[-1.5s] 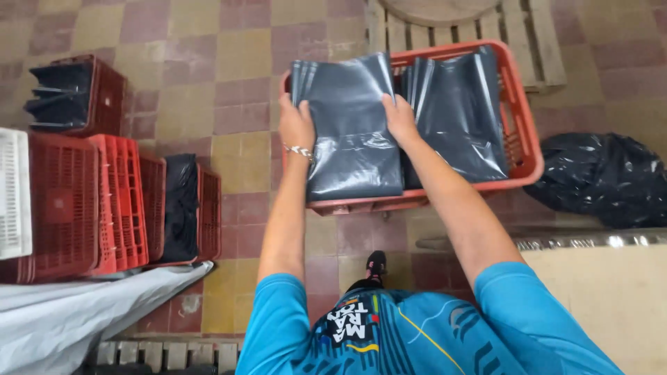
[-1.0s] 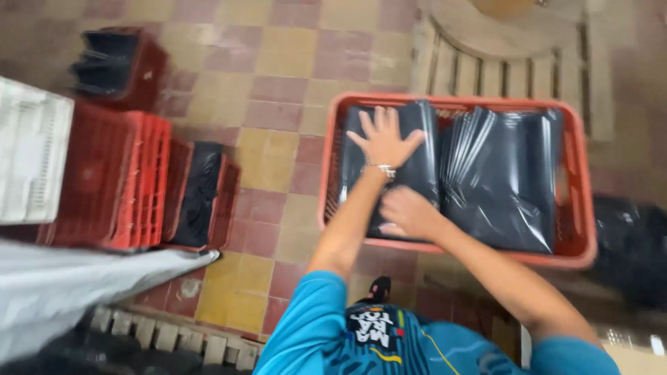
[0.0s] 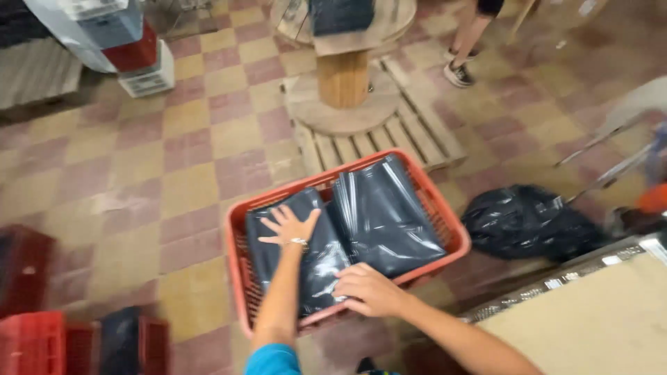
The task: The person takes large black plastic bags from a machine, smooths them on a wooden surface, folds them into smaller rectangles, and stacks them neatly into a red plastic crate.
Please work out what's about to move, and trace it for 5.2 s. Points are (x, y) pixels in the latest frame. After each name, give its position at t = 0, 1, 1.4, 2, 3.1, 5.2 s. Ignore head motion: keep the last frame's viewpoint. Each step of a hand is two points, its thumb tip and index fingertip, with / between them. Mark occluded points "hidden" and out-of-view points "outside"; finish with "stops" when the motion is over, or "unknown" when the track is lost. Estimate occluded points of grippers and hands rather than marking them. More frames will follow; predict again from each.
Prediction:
black plastic bag bundle: (299, 250) (341, 258) stops
left hand: (318, 207)/(280, 204) outside outside outside outside (641, 353)/(637, 346)
right hand: (344, 303)/(336, 296) outside outside outside outside unknown

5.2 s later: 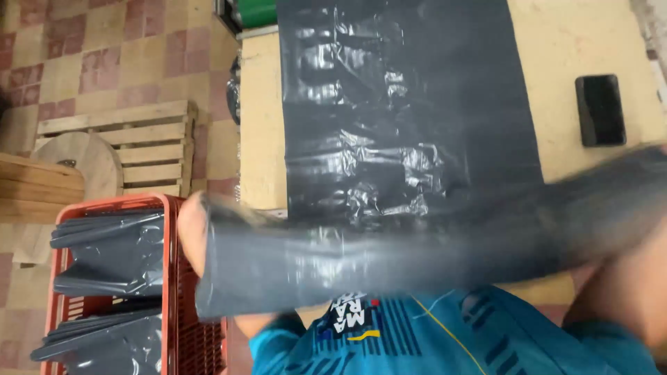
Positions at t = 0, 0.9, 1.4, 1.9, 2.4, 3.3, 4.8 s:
black plastic bag bundle: (406, 167) (398, 52) (396, 95) (393, 88) (394, 69) (406, 48) (405, 82)
left hand: (239, 140)/(238, 137) (281, 165)/(281, 175) (279, 196)/(279, 202) (281, 194)/(279, 199) (373, 190)/(358, 165) (387, 70)/(375, 49) (294, 74)/(281, 68)

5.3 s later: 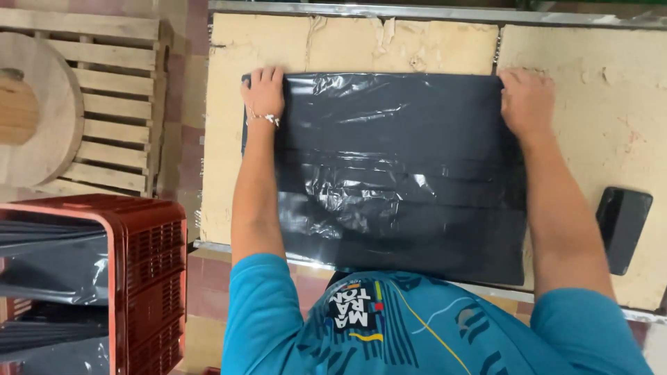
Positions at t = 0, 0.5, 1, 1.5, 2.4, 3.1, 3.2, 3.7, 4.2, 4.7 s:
black plastic bag bundle: (391, 175) (385, 179) (380, 190) (385, 196) (388, 177) (392, 185) (392, 195) (441, 199) (434, 205) (435, 215)
left hand: (279, 84)/(281, 68) (221, 119)/(226, 121) (258, 206)/(261, 211) (345, 219)/(335, 184) (330, 166)/(308, 127) (313, 233)/(308, 230) (326, 252)/(321, 241) (365, 178)/(362, 181) (367, 182)/(358, 182) (432, 181)/(430, 168)
right hand: (504, 91)/(502, 72) (555, 137)/(558, 148) (493, 231)/(483, 241) (360, 216)/(362, 188) (435, 169)/(466, 141) (327, 242)/(337, 210) (332, 253)/(339, 225) (435, 250)/(410, 236) (418, 256)/(424, 252) (465, 255)/(477, 242)

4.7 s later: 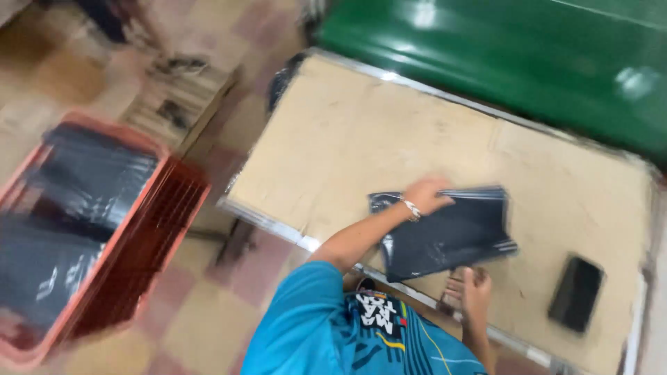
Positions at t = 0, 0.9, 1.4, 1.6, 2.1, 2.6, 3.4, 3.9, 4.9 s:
black plastic bag bundle: (446, 231) (43, 262) (46, 268) (38, 273) (18, 275) (32, 272) (39, 261) stops
left hand: (451, 199)/(450, 191) outside outside outside outside (14, 216)/outside outside (260, 197)/(262, 184) (351, 191)/(339, 168)
right hand: (468, 267)/(477, 266) (52, 210)/(48, 197) (2, 235)/(11, 222) (0, 275)/outside (49, 320)/(59, 308) (56, 316)/(64, 307) (269, 165)/(266, 163) (421, 196)/(422, 191) (441, 221)/(472, 215)

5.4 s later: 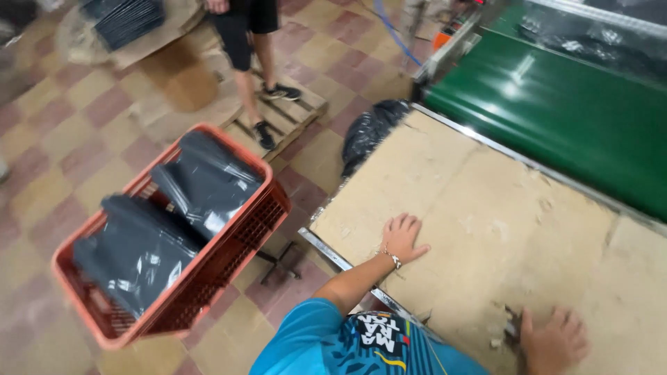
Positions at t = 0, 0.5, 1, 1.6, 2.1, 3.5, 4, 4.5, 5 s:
black plastic bag bundle: (594, 31) (594, 31) (594, 31) (636, 143) (568, 250) (568, 237) (550, 256) (544, 246) (527, 231)
left hand: (430, 246)/(421, 222) (483, 215)/(474, 209) (532, 161)/(528, 172) (527, 159)/(516, 171) (376, 296)/(374, 276) (377, 217)/(367, 223) (358, 238)/(350, 240) (502, 244)/(509, 221) (512, 235)/(514, 214)
right hand: (526, 307)/(561, 308) (524, 310)/(561, 306) (527, 310)/(558, 304) (535, 313)/(562, 306) (650, 346)/(643, 342) outside outside (500, 269)/(511, 251) (622, 223)/(664, 233)

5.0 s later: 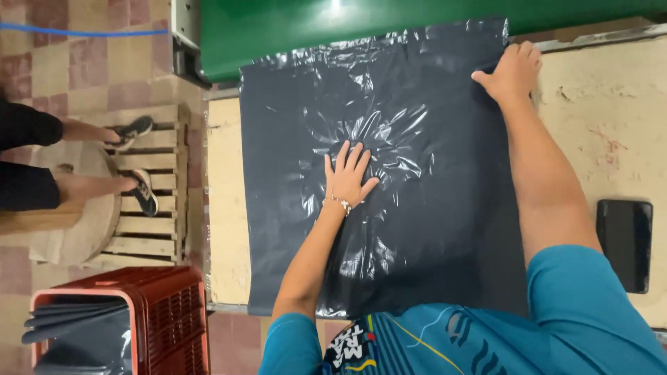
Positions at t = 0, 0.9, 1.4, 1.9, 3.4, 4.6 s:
black plastic bag bundle: (380, 177) (385, 225) (396, 220) (414, 231) (419, 272) (419, 272)
black smartphone: (625, 245) (625, 245) (625, 245) (625, 245) (635, 239) (638, 259)
left hand: (378, 179)/(368, 153) (220, 165)/(259, 160) (307, 164)/(298, 142) (252, 182)/(258, 180) (342, 294)/(320, 264) (586, 293)/(591, 256)
right hand: (472, 72)/(513, 55) (535, 180)/(515, 180) (469, 153)/(476, 127) (564, 156)/(566, 160) (609, 233)/outside outside

